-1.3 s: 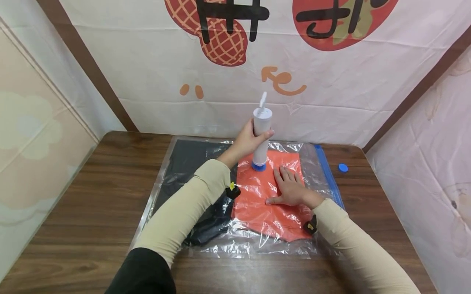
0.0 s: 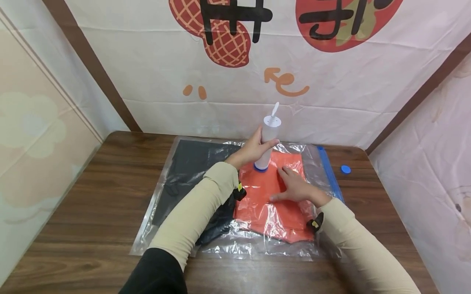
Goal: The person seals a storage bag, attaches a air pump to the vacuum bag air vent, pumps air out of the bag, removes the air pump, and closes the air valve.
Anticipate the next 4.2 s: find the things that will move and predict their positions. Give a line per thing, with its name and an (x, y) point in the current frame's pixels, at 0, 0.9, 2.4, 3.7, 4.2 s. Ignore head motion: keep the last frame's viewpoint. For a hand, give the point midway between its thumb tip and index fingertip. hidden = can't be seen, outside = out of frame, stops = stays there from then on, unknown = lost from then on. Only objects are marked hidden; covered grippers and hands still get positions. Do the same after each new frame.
right hand: (264, 181) (256, 150) stops

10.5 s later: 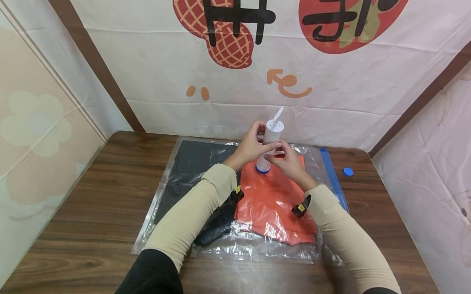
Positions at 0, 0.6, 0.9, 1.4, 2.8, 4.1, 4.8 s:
right hand: (257, 148) (257, 148) (258, 148) (258, 149) (265, 146) (258, 118) (271, 65)

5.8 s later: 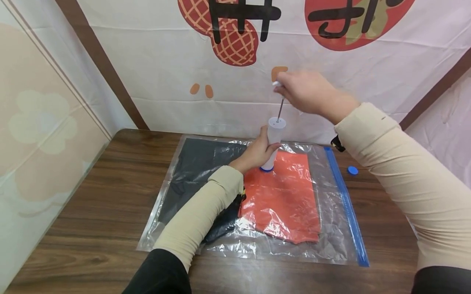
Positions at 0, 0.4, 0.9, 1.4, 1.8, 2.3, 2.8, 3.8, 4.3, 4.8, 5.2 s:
right hand: (269, 90) (264, 115) (266, 114) (277, 71) (283, 44) (275, 72) (268, 107) (272, 90) (283, 45) (275, 68) (269, 101)

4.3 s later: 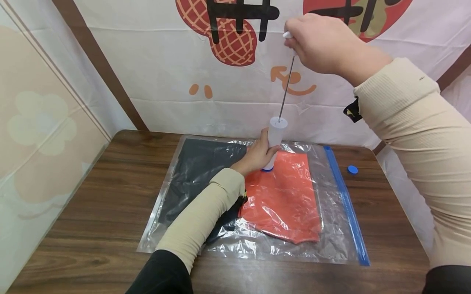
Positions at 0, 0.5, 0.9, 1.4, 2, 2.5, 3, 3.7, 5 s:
right hand: (281, 44) (274, 67) (268, 101) (264, 116) (274, 83) (283, 44) (273, 73) (263, 116) (281, 48)

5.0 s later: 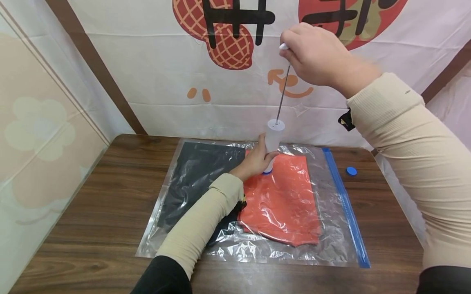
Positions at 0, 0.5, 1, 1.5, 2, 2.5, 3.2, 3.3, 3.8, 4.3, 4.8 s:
right hand: (276, 52) (268, 96) (262, 119) (265, 112) (277, 62) (278, 54) (265, 106) (264, 110) (262, 119) (271, 85) (281, 46)

